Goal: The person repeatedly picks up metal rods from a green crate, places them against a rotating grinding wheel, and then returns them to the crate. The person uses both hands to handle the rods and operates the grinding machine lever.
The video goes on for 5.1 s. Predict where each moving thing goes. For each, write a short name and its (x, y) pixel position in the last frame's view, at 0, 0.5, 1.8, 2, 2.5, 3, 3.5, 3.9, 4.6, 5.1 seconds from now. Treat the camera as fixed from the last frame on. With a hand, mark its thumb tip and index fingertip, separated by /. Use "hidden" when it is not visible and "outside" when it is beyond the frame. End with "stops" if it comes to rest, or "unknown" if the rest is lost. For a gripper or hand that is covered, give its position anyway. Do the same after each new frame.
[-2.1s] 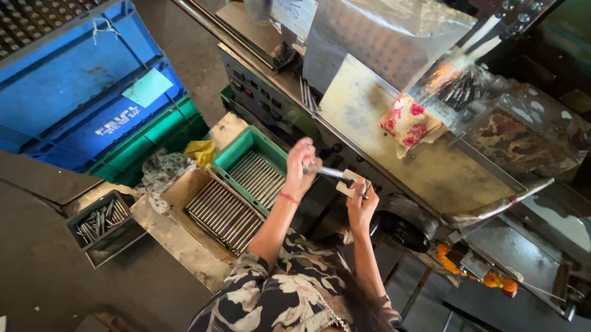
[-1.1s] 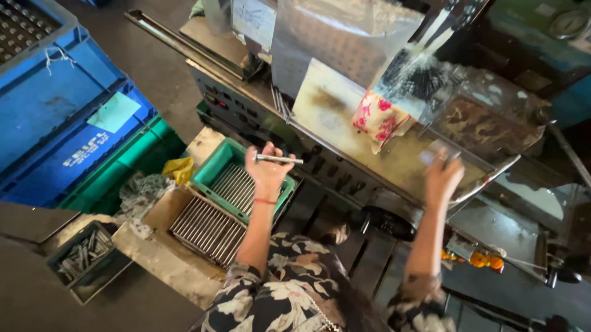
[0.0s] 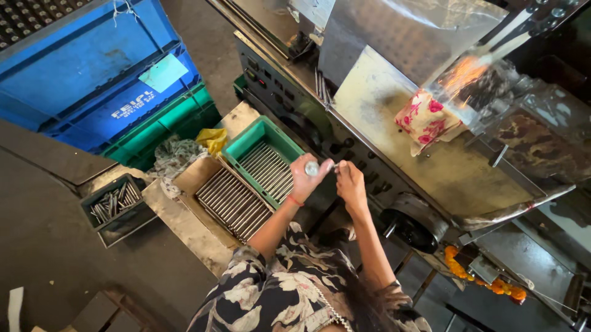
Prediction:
steel rod: (311, 171) (294, 161) (268, 179) stops
steel rod: hidden hidden hidden hidden hidden (282, 193) (356, 185) (351, 199) (355, 190) (378, 177)
ring-shaped metal clamp with screw handle: (319, 169) (300, 159) (353, 194) (356, 200) (356, 208) (349, 195) (372, 188) (374, 185) (380, 173) (389, 176)
left hand: (327, 158)/(314, 167) (310, 147)/(300, 162) (277, 191)/(280, 204) (269, 221)/(264, 237) (271, 229)/(264, 239) (291, 179)/(292, 180) (360, 192)/(368, 176) (369, 189)/(372, 178) (389, 175)/(383, 173) (400, 182)/(395, 179)
right hand: (343, 162)/(337, 172) (313, 161)/(316, 157) (363, 204)/(365, 200) (366, 210)/(367, 207) (365, 217)/(366, 213) (359, 203)/(360, 199) (382, 196)/(379, 190) (387, 200)/(386, 194) (393, 188)/(385, 191) (397, 193)/(404, 188)

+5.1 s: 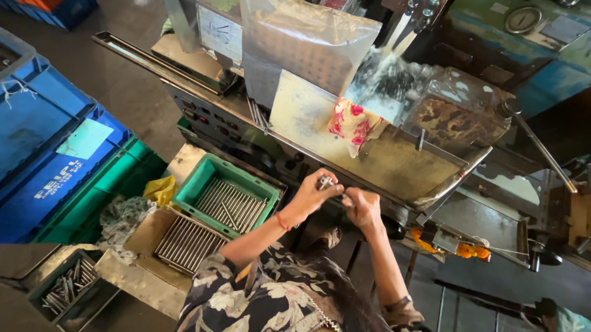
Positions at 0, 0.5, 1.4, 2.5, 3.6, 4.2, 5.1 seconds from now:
steel rod: hidden hidden (433, 15) (415, 43) (406, 29) (402, 67) (263, 171)
steel rod: (320, 189) (338, 180) (439, 97) (406, 29) (419, 27) (424, 20) hidden
ring-shaped metal clamp with screw handle: (331, 185) (348, 180) (456, 89) (401, 19) (404, 19) (399, 8) hidden
ring-shaped metal clamp with screw handle: hidden hidden (408, 3) hidden (382, 30) (392, 69) (269, 167)
long steel machine lever: (544, 151) (544, 151) (544, 151) (551, 130) (552, 127) (553, 136) hidden
left hand: (341, 189)/(336, 187) (356, 183)/(351, 180) (466, 88)/(459, 92) (418, 13)/(406, 12) (415, 7)/(400, 12) (415, 67)/(408, 76) (275, 155)/(275, 170)
right hand: (343, 198)/(348, 192) (356, 202)/(356, 194) (451, 119)/(452, 128) outside/(584, 144) (586, 137)/(589, 149) (469, 200)/(457, 202) (286, 159)/(282, 169)

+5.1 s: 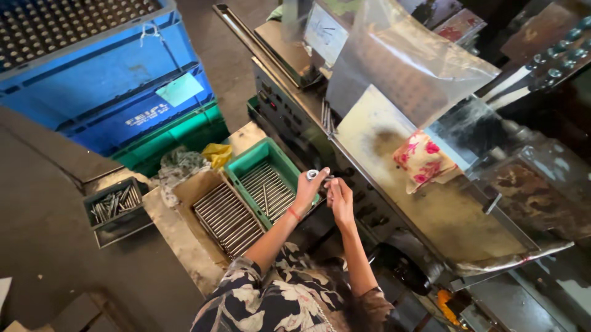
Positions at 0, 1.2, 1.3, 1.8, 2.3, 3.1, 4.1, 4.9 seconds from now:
steel rod: (311, 177) (274, 171) (282, 170) (260, 171) hidden hidden hidden hidden
ring-shaped metal clamp with screw handle: (318, 175) (283, 171) (291, 169) (349, 187) (356, 206) (355, 178) (352, 183) (343, 178)
left hand: (328, 167)/(323, 181) (290, 162)/(287, 175) (295, 165)/(295, 172) (269, 177)/(270, 164) (275, 172)/(279, 172) (299, 187)/(300, 184) (297, 191)/(291, 163) (276, 154)/(275, 159)
right hand: (338, 175)/(330, 183) (294, 170)/(294, 168) (300, 166)/(300, 164) (364, 203)/(365, 202) (371, 231)/(372, 232) (368, 198)/(368, 198) (365, 204)/(366, 203) (356, 198)/(357, 198)

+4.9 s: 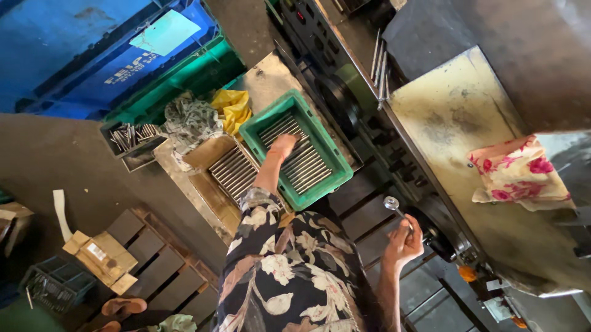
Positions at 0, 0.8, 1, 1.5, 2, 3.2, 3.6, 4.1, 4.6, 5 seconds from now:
steel rod: hidden hidden hidden hidden hidden hidden (256, 219) (326, 253) (361, 314) (352, 309)
ring-shaped metal clamp with screw handle: (395, 207) (400, 192) (399, 191) (398, 210) (392, 214) (380, 249) (358, 276) (344, 265) (372, 303) (392, 300)
left hand: (305, 133)/(303, 134) (281, 121)/(284, 124) (287, 128)/(288, 122) (289, 137)/(292, 117) (311, 140)/(313, 131) (256, 218)/(252, 201) (254, 227)/(254, 220) (326, 258)/(335, 242) (367, 322)/(375, 309) (402, 313)/(395, 302)
right hand: (405, 220)/(406, 216) (410, 206)/(411, 202) (409, 206)/(410, 202) (407, 224)/(408, 220) (400, 228)/(402, 223) (389, 260)/(392, 254) (366, 285)/(370, 278) (359, 277)/(360, 267) (392, 283)/(378, 289) (403, 305)/(406, 297)

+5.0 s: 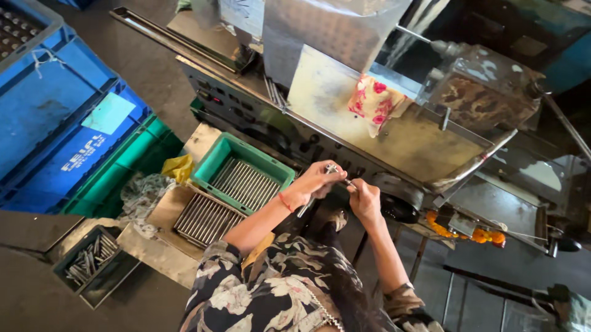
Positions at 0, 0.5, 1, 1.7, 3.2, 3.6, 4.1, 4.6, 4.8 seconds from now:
steel rod: (413, 34) (413, 34) (413, 34) (413, 34) (409, 28) (405, 47) (297, 129) (263, 158) (270, 168)
steel rod: (314, 195) (344, 178) (362, 165) (433, 62) (422, 23) (419, 26) (419, 26) hidden hidden
ring-shaped metal clamp with screw handle: hidden hidden hidden outside outside outside (314, 108) (270, 146) (273, 159)
ring-shaped metal clamp with screw handle: (337, 174) (355, 174) (396, 133) (463, 18) outside outside hidden hidden hidden
long steel machine lever: (568, 128) (568, 128) (568, 128) outside (584, 115) (582, 118) hidden hidden hidden
left hand: (345, 173)/(339, 173) (367, 177)/(359, 173) (404, 135)/(398, 134) (477, 8)/(471, 12) outside (449, 4)/(438, 14) (323, 107)/(310, 114) (276, 136)/(275, 151) (281, 149)/(268, 162)
right hand: (352, 183)/(353, 180) (370, 190)/(368, 181) (407, 161)/(397, 169) outside/(590, 94) outside (502, 193)/(488, 194) (392, 156)/(387, 156) (293, 139)/(288, 149) (289, 146)/(285, 155)

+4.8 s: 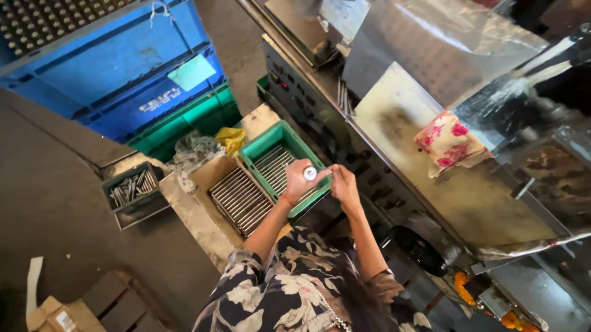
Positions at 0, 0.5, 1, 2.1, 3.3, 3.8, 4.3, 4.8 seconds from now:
steel rod: (309, 174) (306, 163) (315, 158) hidden hidden hidden hidden hidden
steel rod: hidden hidden hidden (259, 219) (348, 224) (331, 228) (353, 234) (344, 250)
ring-shaped metal clamp with screw handle: (315, 172) (304, 163) (310, 150) (359, 220) (360, 227) (357, 218) (366, 238) (373, 240)
left hand: (326, 165)/(309, 173) (314, 151)/(305, 163) (318, 155)/(315, 157) (259, 224)/(257, 225) (359, 234)/(361, 218) (366, 218)/(360, 215) (376, 242)/(370, 234) (378, 237)/(373, 234)
right hand: (335, 163)/(328, 170) (318, 165)/(319, 161) (325, 151)/(325, 150) (372, 231)/(373, 228) (377, 224)/(369, 229) (369, 225)/(372, 223) (377, 250)/(379, 241) (379, 260)/(371, 261)

